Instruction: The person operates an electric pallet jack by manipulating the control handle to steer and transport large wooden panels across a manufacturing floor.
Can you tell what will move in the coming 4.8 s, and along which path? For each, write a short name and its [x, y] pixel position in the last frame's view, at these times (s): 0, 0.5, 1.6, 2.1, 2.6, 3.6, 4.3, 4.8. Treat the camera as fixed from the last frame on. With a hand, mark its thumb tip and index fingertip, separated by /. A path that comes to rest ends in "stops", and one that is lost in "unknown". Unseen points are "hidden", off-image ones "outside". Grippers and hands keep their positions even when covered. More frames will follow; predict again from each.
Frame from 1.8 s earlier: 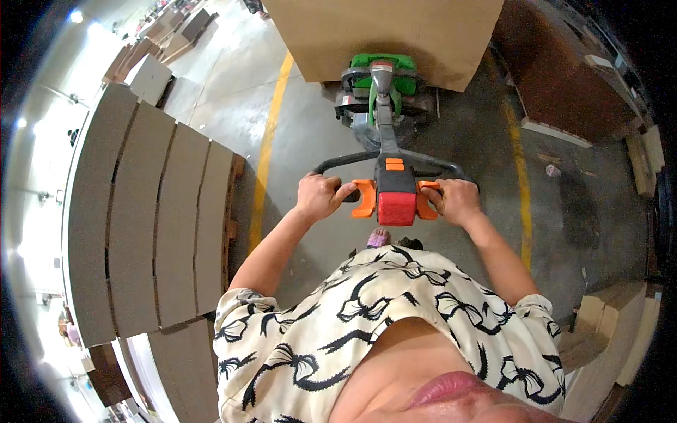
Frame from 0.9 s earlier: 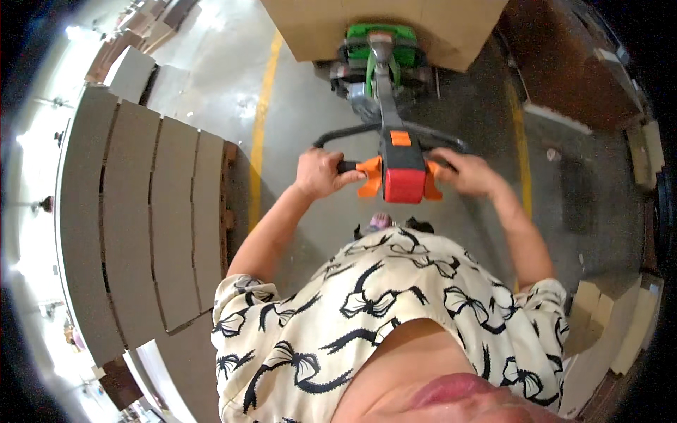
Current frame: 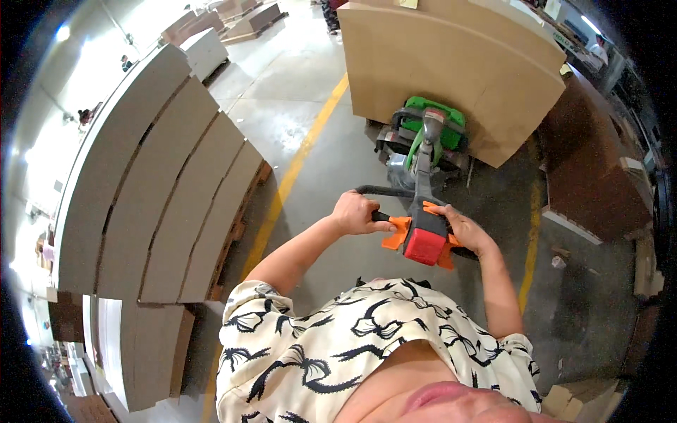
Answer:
green electric pallet jack: [425, 157] [431, 163] [427, 170] [429, 182] [420, 181] [396, 271] [367, 366] outside
stack of large tan wooden panels: [446, 72] [446, 72] [453, 69] [453, 79] [433, 64] [395, 135] [375, 320] outside
left hand: [390, 231]/[364, 218] [387, 230]/[363, 214] [388, 241]/[376, 213] [394, 251]/[386, 225] [394, 277]/[383, 252] [319, 369]/[307, 338] [293, 422]/[290, 410] outside
right hand: [448, 207]/[432, 212] [443, 209]/[425, 210] [449, 257]/[453, 236] [455, 263]/[469, 243] [470, 273]/[471, 260] [400, 379]/[409, 367] outside outside

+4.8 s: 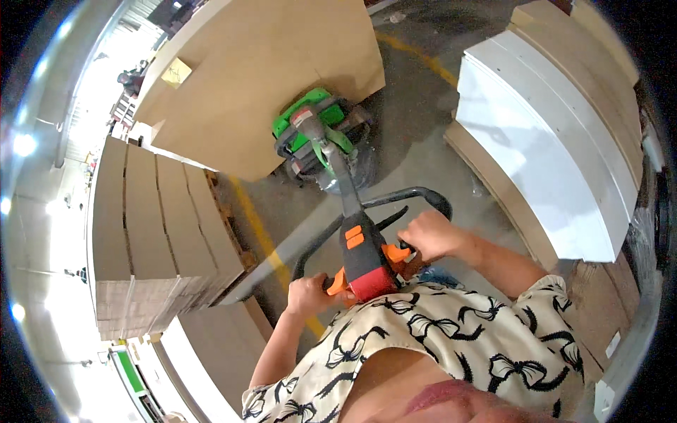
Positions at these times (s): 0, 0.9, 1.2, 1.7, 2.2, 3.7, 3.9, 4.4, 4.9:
green electric pallet jack: [330, 150] [386, 246] [388, 254] [365, 288] [428, 348] outside [526, 409] [521, 394] [534, 348]
stack of large tan wooden panels: [262, 76] [310, 162] [312, 171] [271, 218] [376, 310] outside [576, 408] [577, 379] [599, 259]
left hand: [349, 295]/[324, 284] [361, 375]/[347, 366] [365, 380]/[349, 371] [378, 390]/[352, 372] outside/[365, 413] outside outside [520, 412]/[509, 410] [522, 394]/[510, 392]
right hand: [419, 252]/[414, 240] [433, 353]/[434, 346] [433, 363]/[435, 353] [445, 352]/[442, 343] outside/[452, 398] outside/[541, 416] outside/[558, 404] [582, 368]/[593, 341] [565, 336]/[570, 307]

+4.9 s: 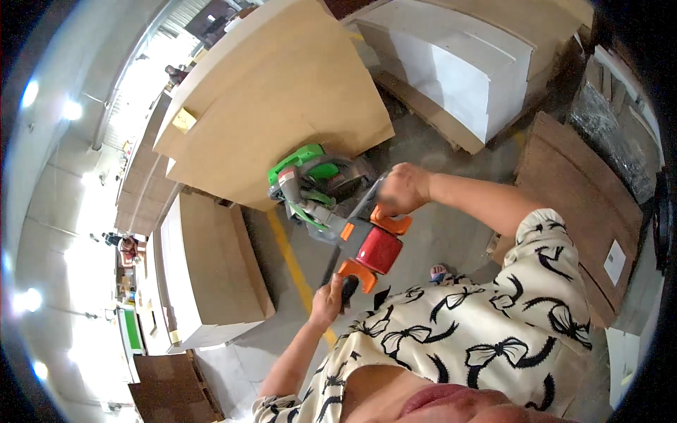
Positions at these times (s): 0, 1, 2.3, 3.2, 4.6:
green electric pallet jack: [317, 199] [276, 222] [318, 207] [276, 158] [288, 136]
stack of large tan wooden panels: [273, 102] [236, 149] [283, 114] [235, 89] [244, 78]
left hand: [338, 274]/[349, 289] [338, 274]/[323, 272] [344, 318]/[327, 316] [300, 252]/[297, 273] [342, 159]/[367, 190]
right hand: [383, 218]/[396, 196] [379, 212]/[371, 200] [392, 278]/[389, 250] [344, 177]/[364, 163] [356, 93]/[371, 91]

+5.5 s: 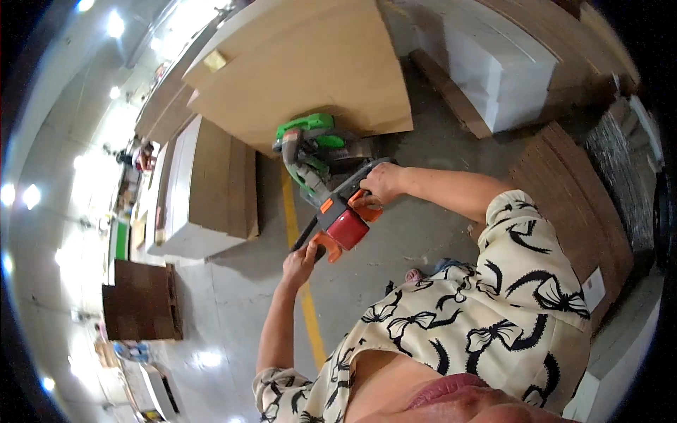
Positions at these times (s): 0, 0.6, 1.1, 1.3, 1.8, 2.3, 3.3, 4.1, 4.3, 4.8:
green electric pallet jack: [317, 167] [302, 169] [288, 171] [276, 182] [268, 185] [272, 163] [267, 162] [301, 152] [305, 152] [290, 156]
stack of large tan wooden panels: [301, 70] [301, 92] [283, 103] [273, 111] [254, 112] [261, 88] [260, 92] [313, 90] [314, 93] [296, 107]
left hand: [312, 242]/[313, 251] [308, 252]/[300, 256] [297, 242]/[294, 250] [303, 238]/[297, 248] [300, 235]/[298, 245] [286, 219]/[283, 227] [278, 214]/[278, 222] [268, 192]/[270, 198] [271, 192]/[273, 196] [293, 190]/[292, 194]
right hand: [356, 208]/[372, 191] [348, 225]/[362, 208] [340, 218]/[359, 209] [349, 210]/[365, 198] [345, 208]/[366, 196] [329, 196]/[345, 184] [321, 192]/[341, 186] [298, 186]/[318, 179] [299, 187]/[317, 182] [321, 182]/[335, 178]

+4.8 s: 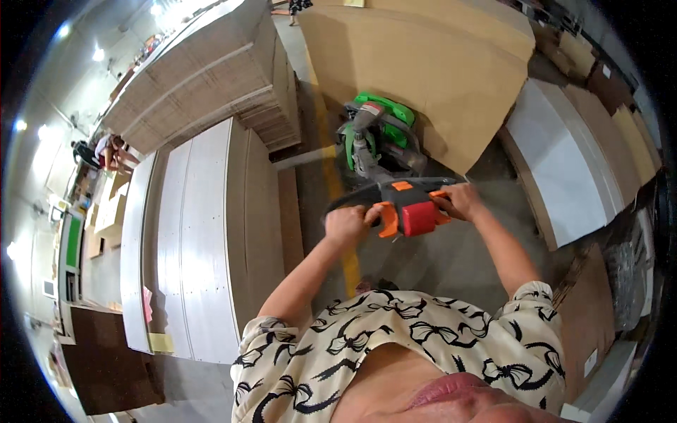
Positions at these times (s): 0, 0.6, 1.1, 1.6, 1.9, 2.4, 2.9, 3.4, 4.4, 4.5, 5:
green electric pallet jack: [372, 148] [366, 118] [384, 104] [368, 89] [368, 83] [363, 69] [355, 51] [357, 54] [353, 44] [360, 42] [361, 45]
stack of large tan wooden panels: [418, 66] [409, 53] [430, 52] [412, 42] [411, 38] [404, 34] [394, 26] [402, 28] [396, 23] [401, 23] [405, 24]
left hand: [379, 210]/[362, 218] [358, 171]/[344, 183] [326, 143]/[317, 154] [355, 137]/[343, 147] [348, 126]/[339, 137] [310, 100]/[306, 106] [290, 65]/[284, 71] [282, 68]/[275, 74] [284, 47]/[283, 48] [283, 44]/[282, 45] [279, 41]/[277, 43]
right hand: [431, 199]/[444, 197] [407, 171]/[418, 167] [385, 145]/[394, 148] [406, 137]/[422, 135] [398, 126]/[413, 124] [361, 100]/[370, 102] [331, 55]/[348, 69] [318, 60]/[330, 76] [313, 40]/[320, 54] [312, 27]/[314, 45] [304, 29]/[301, 45]

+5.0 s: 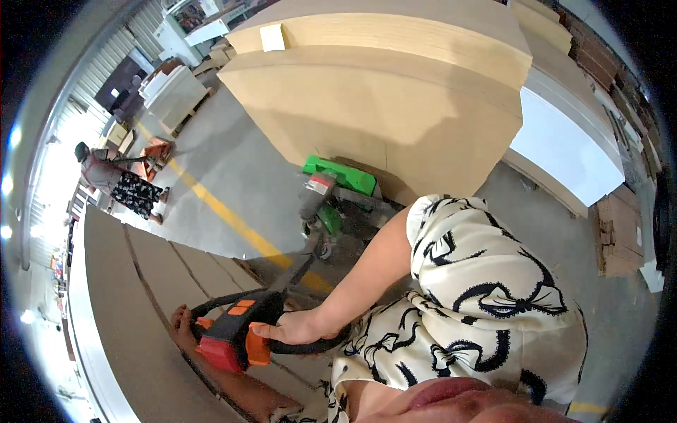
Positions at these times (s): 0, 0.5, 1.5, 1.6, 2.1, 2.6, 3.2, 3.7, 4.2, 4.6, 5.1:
green electric pallet jack: [332, 209] [342, 209] [269, 234] [230, 250] [228, 185] [227, 167] [213, 160] [210, 155] [224, 159] [211, 162] [217, 174]
stack of large tan wooden panels: [383, 104] [396, 104] [315, 162] [240, 185] [227, 125] [230, 106] [214, 105] [216, 94] [234, 93] [219, 101] [221, 109]
left hand: [184, 314]/[184, 317] [182, 269]/[190, 276] [174, 255]/[185, 255] [178, 221]/[183, 227] [193, 185]/[190, 194] [176, 170]/[181, 173] [176, 177]/[182, 171] [171, 186]/[187, 178] [171, 181]/[186, 179] [183, 172]/[196, 169] [197, 182]/[211, 175]
right hand: [247, 329]/[266, 336] [255, 321]/[287, 309] [243, 286]/[268, 279] [251, 240]/[275, 247] [324, 171]/[329, 166] [283, 184]/[293, 183] [229, 180]/[239, 182] [211, 189]/[219, 193] [203, 269]/[213, 273] [197, 229]/[206, 241] [208, 221]/[218, 240]

